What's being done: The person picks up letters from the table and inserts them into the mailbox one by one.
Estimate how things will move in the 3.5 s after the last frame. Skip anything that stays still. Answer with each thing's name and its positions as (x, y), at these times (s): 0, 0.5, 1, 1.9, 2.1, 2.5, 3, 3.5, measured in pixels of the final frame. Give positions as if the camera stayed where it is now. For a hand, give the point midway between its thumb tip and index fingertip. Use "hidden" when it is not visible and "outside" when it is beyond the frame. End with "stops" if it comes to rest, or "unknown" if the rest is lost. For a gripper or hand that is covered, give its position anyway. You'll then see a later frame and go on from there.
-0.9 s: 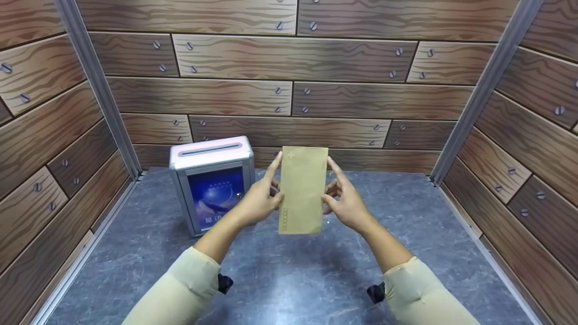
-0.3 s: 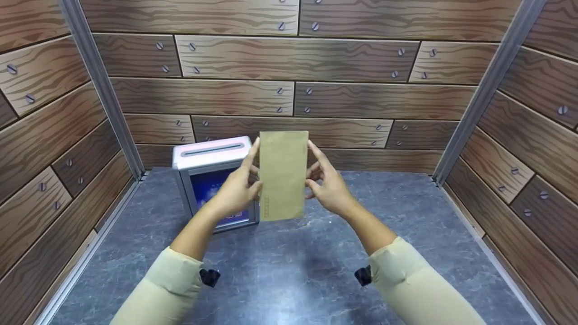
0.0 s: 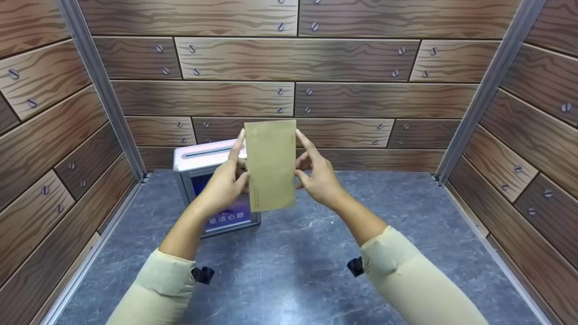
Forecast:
brown paper envelope: (271, 166) (255, 151) (237, 134) (216, 121) (212, 120) (215, 127) (217, 137) (219, 143)
left hand: (256, 158) (240, 145) (221, 129) (200, 120) (196, 119) (200, 124) (207, 135) (209, 147)
right hand: (304, 157) (290, 143) (275, 126) (254, 115) (251, 115) (251, 120) (251, 138) (252, 150)

